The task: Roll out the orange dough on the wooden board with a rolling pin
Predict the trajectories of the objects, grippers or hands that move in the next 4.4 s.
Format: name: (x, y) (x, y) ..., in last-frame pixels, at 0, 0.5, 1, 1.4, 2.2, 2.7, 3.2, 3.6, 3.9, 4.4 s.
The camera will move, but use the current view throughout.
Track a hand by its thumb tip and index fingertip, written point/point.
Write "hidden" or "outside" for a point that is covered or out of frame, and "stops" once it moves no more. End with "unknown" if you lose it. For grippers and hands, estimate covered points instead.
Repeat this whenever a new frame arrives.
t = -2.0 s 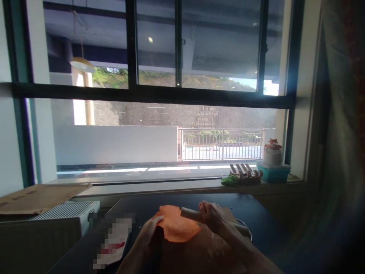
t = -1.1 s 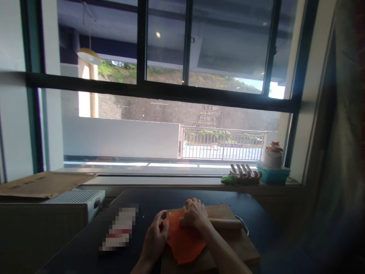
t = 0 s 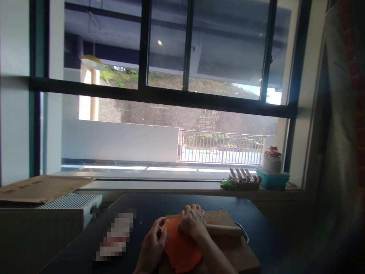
right hand: (184, 212)/(185, 211) (182, 221)/(183, 220) (183, 217)/(183, 218) (184, 210)/(185, 212) (185, 206)/(187, 209) (182, 217)/(183, 219) (182, 218)/(183, 220) (183, 209)/(185, 213) (182, 218)/(183, 221) (183, 210)/(185, 216)

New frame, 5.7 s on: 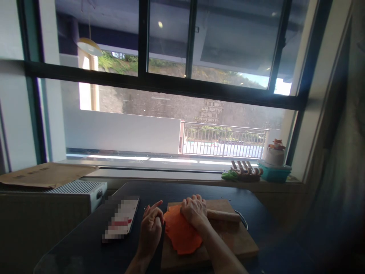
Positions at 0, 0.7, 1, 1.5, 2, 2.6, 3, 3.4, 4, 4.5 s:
orange dough sheet: (182, 229) (182, 229) (182, 229) (182, 229) (182, 229) (187, 221) (190, 209) (191, 208) (185, 220) (185, 225)
wooden rolling pin: (210, 214) (212, 218) (211, 214) (211, 217) (210, 216) (209, 205) (226, 208) (220, 206) (212, 212) (214, 215)
left hand: (158, 217)/(161, 224) (162, 216)/(169, 216) (165, 215)/(170, 209) (167, 216)/(169, 210) (170, 208)/(175, 201) (178, 205)/(178, 208) (173, 191)/(175, 189) (170, 204)/(173, 200) (168, 214)/(167, 206) (167, 216)/(169, 207)
right hand: (185, 199)/(186, 205) (183, 205)/(185, 206) (184, 197)/(187, 203) (183, 205)/(184, 205) (182, 205)/(184, 204) (197, 192)/(197, 198) (213, 191)/(212, 198) (209, 189)/(207, 194) (188, 192)/(189, 194) (187, 196)/(189, 198)

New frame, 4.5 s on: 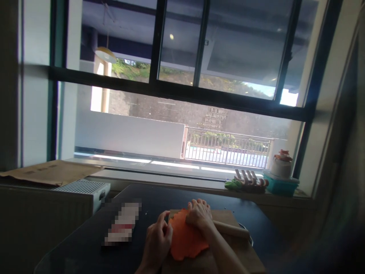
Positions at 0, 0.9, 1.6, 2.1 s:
wooden rolling pin: (217, 227) (219, 230) (219, 235) (221, 230)
right hand: (190, 204)/(191, 205) (189, 210)/(189, 212) (188, 215)/(188, 213) (190, 211)/(189, 211)

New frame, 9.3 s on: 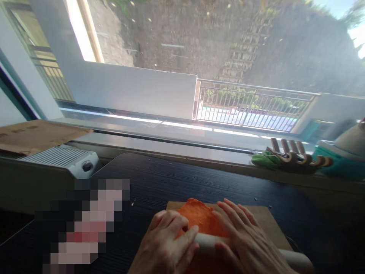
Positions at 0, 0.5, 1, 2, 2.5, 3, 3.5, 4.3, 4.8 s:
wooden rolling pin: (248, 252) (239, 233) (238, 233) (234, 221) (233, 219) (232, 214) (233, 214) (249, 239) (247, 237)
left hand: (193, 237)/(197, 231) (189, 240)/(196, 227) (213, 167)/(216, 163) (207, 204)/(209, 188) (210, 203)/(210, 191) (210, 196)/(209, 186) (208, 193)/(207, 185) (220, 228)/(223, 207) (222, 230)/(223, 208)
right hand: (217, 240)/(212, 211) (213, 219)/(210, 199) (242, 214)/(231, 202) (230, 211)/(226, 196) (227, 209)/(224, 195) (226, 202)/(224, 189) (226, 200)/(223, 189) (234, 245)/(226, 214) (234, 246)/(225, 215)

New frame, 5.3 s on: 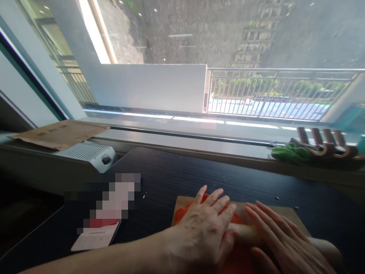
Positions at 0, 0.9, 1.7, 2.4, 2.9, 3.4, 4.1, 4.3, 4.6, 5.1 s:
wooden rolling pin: (271, 242) (259, 220) (266, 221) (282, 223) (266, 241) (263, 241) (251, 244) (239, 241) (242, 225) (242, 232)
left hand: (239, 230)/(239, 206) (231, 204)/(229, 190) (204, 195)/(208, 195) (187, 222)/(189, 219) (220, 213)/(224, 189) (215, 223)/(219, 195) (192, 232)/(207, 218) (188, 244)/(207, 206) (208, 214)/(212, 185) (207, 226)/(212, 192)
right hand: (255, 246)/(243, 212) (244, 210)/(238, 193) (268, 231)/(256, 217) (287, 238)/(274, 226) (232, 229)/(228, 207) (248, 249)/(239, 209) (253, 250)/(241, 232) (234, 255)/(224, 225) (226, 227)/(225, 195) (230, 234)/(226, 198)

